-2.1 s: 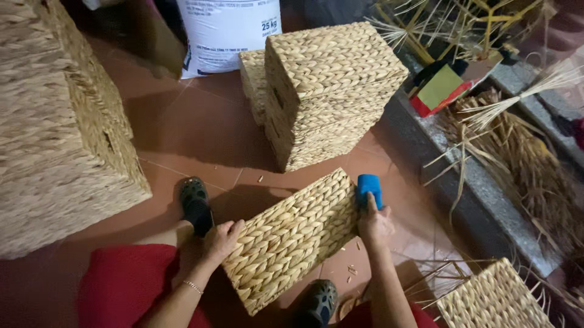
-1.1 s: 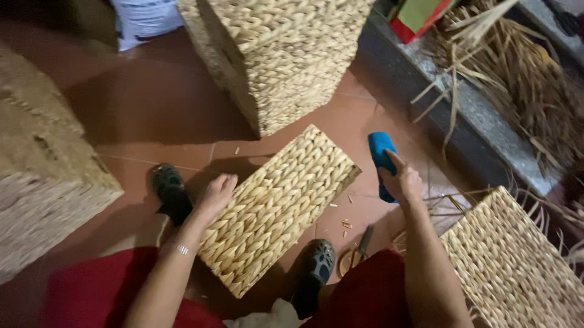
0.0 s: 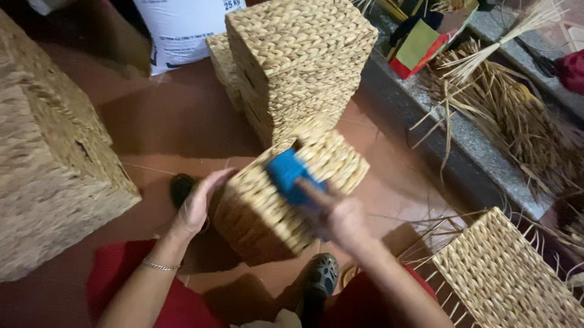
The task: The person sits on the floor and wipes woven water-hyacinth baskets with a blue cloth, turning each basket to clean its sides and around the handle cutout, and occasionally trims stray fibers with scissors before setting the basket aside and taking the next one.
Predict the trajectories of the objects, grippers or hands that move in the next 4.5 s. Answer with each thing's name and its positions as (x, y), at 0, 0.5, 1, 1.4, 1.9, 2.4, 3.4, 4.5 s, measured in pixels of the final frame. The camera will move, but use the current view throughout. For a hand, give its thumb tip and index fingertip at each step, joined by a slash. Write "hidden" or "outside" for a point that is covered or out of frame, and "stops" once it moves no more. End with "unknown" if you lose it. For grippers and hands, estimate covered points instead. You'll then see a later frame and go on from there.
woven water-hyacinth basket: (283, 200) (273, 221) (267, 207) (270, 196) (264, 206) (265, 203) (241, 214) (233, 221)
blue cloth: (294, 178) (304, 146) (260, 170) (217, 221) (292, 137) (303, 146) (224, 207) (309, 193)
left hand: (218, 179)/(239, 180) (228, 194)/(231, 204) (216, 181)/(223, 195) (212, 178)/(218, 192) (214, 181)/(223, 191) (218, 183)/(229, 188) (166, 260)/(152, 247) (161, 252)/(172, 249)
right hand: (306, 207)/(302, 181) (313, 174)/(304, 149) (298, 182)/(279, 173) (260, 244)/(235, 225) (302, 165)/(293, 145) (315, 174)/(311, 152) (244, 229)/(243, 205) (301, 204)/(307, 188)

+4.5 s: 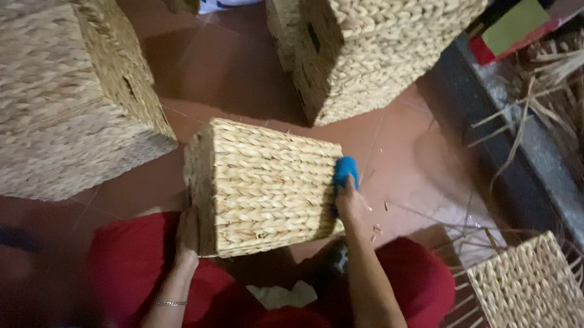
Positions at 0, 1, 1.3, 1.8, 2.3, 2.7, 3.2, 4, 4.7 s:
woven water-hyacinth basket: (265, 189) (269, 181) (272, 184) (272, 171) (271, 174) (274, 176) (271, 182) (275, 185) (284, 191)
blue cloth: (346, 175) (301, 187) (271, 191) (285, 182) (353, 180) (273, 173) (352, 172) (355, 195) (368, 186)
left hand: (193, 206)/(202, 204) (195, 202)/(203, 197) (196, 203)/(203, 200) (209, 193)/(214, 191) (210, 193)/(218, 192) (207, 194)/(214, 192) (206, 199)/(215, 199) (207, 201)/(213, 199) (211, 163)/(212, 151)
right hand: (335, 185)/(345, 170) (305, 219)/(304, 197) (291, 228)/(285, 201) (290, 214)/(292, 189) (344, 189)/(355, 175) (283, 197)/(280, 178) (344, 180)/(353, 167) (352, 209)/(364, 191) (369, 178)/(372, 170)

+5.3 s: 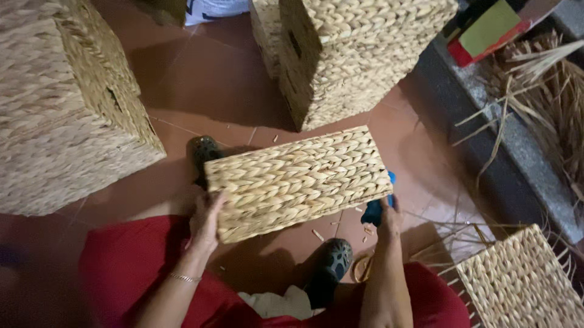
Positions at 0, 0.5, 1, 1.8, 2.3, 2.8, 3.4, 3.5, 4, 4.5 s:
woven water-hyacinth basket: (297, 184) (302, 199) (302, 199) (300, 198) (304, 198) (308, 193) (301, 199) (302, 197) (299, 196) (310, 193)
blue cloth: (378, 205) (335, 161) (359, 163) (384, 162) (280, 204) (258, 210) (346, 164) (285, 189) (375, 151) (256, 214)
left hand: (222, 194)/(215, 189) (235, 222)/(228, 217) (237, 223)/(232, 214) (234, 222)/(228, 212) (229, 225)/(235, 218) (230, 223)/(236, 214) (229, 222)/(231, 212) (227, 223)/(232, 215) (232, 219)/(231, 209) (234, 221)/(232, 211)
right hand: (380, 192)/(386, 185) (334, 191)/(331, 169) (371, 190)/(374, 171) (374, 192)/(379, 168) (315, 228)/(294, 210) (287, 240)/(267, 216) (337, 195)/(338, 171) (299, 227)/(286, 202) (373, 179)/(374, 155) (295, 235)/(271, 217)

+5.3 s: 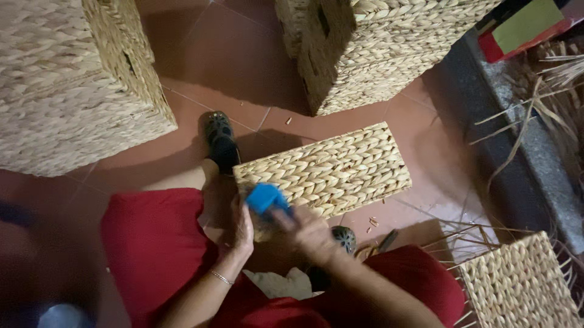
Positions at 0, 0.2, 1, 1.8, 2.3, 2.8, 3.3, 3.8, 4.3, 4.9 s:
woven water-hyacinth basket: (321, 179) (318, 179) (314, 182) (308, 185) (304, 187) (324, 178) (304, 183) (329, 175) (319, 170) (317, 169)
blue cloth: (267, 201) (366, 154) (372, 150) (391, 151) (402, 169) (374, 165) (319, 160) (360, 130) (387, 97) (375, 94)
left hand: (240, 199)/(241, 191) (242, 194)/(246, 192) (242, 198)/(243, 193) (236, 198)/(238, 195) (221, 205)/(227, 203) (238, 186)/(239, 186) (258, 135)/(257, 150) (275, 140)/(282, 153) (275, 136)/(277, 149) (271, 133)/(274, 144)
right hand: (304, 227)/(281, 206) (375, 184)/(373, 160) (377, 177)/(378, 157) (384, 176)/(390, 154) (404, 165)/(403, 155) (377, 199)/(377, 165) (344, 186)/(337, 158) (356, 163)/(367, 131) (382, 127)/(400, 103) (372, 134)/(379, 105)

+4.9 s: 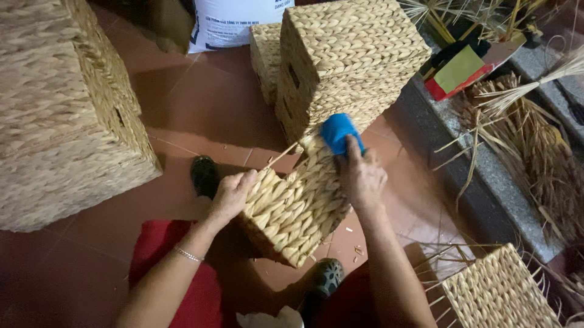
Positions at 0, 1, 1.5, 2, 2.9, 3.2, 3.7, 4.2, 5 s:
woven water-hyacinth basket: (297, 202) (305, 190) (298, 200) (299, 202) (256, 235) (298, 236) (316, 229) (311, 227) (309, 228)
blue cloth: (340, 134) (256, 215) (318, 161) (362, 146) (326, 211) (383, 193) (313, 212) (284, 231) (254, 258)
left hand: (252, 173)/(256, 182) (247, 167)/(251, 182) (247, 171)/(250, 180) (247, 179)/(251, 186) (277, 174)/(272, 192) (278, 199)/(270, 216) (255, 211)/(251, 220) (249, 213)/(247, 224) (253, 216)/(242, 226)
right hand: (343, 167)/(345, 142) (283, 248)/(263, 220) (327, 206)/(318, 173) (357, 173)/(366, 153) (330, 219)/(335, 203) (381, 203)/(393, 189) (346, 226)/(334, 210) (306, 263)/(293, 243) (292, 276)/(269, 258)

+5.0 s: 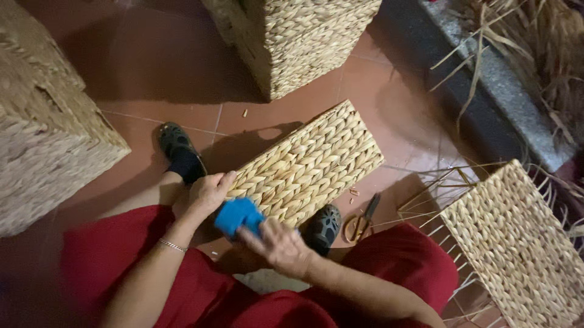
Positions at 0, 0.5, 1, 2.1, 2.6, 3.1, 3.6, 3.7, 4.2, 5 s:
woven water-hyacinth basket: (297, 175) (288, 175) (288, 170) (281, 163) (278, 167) (274, 162) (301, 188) (297, 188) (297, 173) (296, 173)
blue cloth: (239, 218) (355, 130) (325, 142) (342, 138) (341, 141) (366, 137) (385, 134) (366, 124) (294, 159) (316, 147)
left hand: (233, 174)/(226, 186) (232, 168)/(225, 179) (225, 164)/(220, 169) (210, 171)/(193, 163) (206, 181)/(189, 182) (223, 222)/(216, 211) (232, 204)/(229, 200) (230, 193)/(228, 193) (222, 194)/(227, 190) (230, 201)/(237, 199)
right hand: (283, 227)/(255, 214) (354, 157)/(358, 136) (343, 158)/(337, 142) (342, 164)/(343, 145) (354, 161)/(352, 142) (373, 138)/(374, 127) (387, 139)/(394, 125) (358, 149)/(365, 127) (311, 183)/(310, 166) (331, 167)/(327, 153)

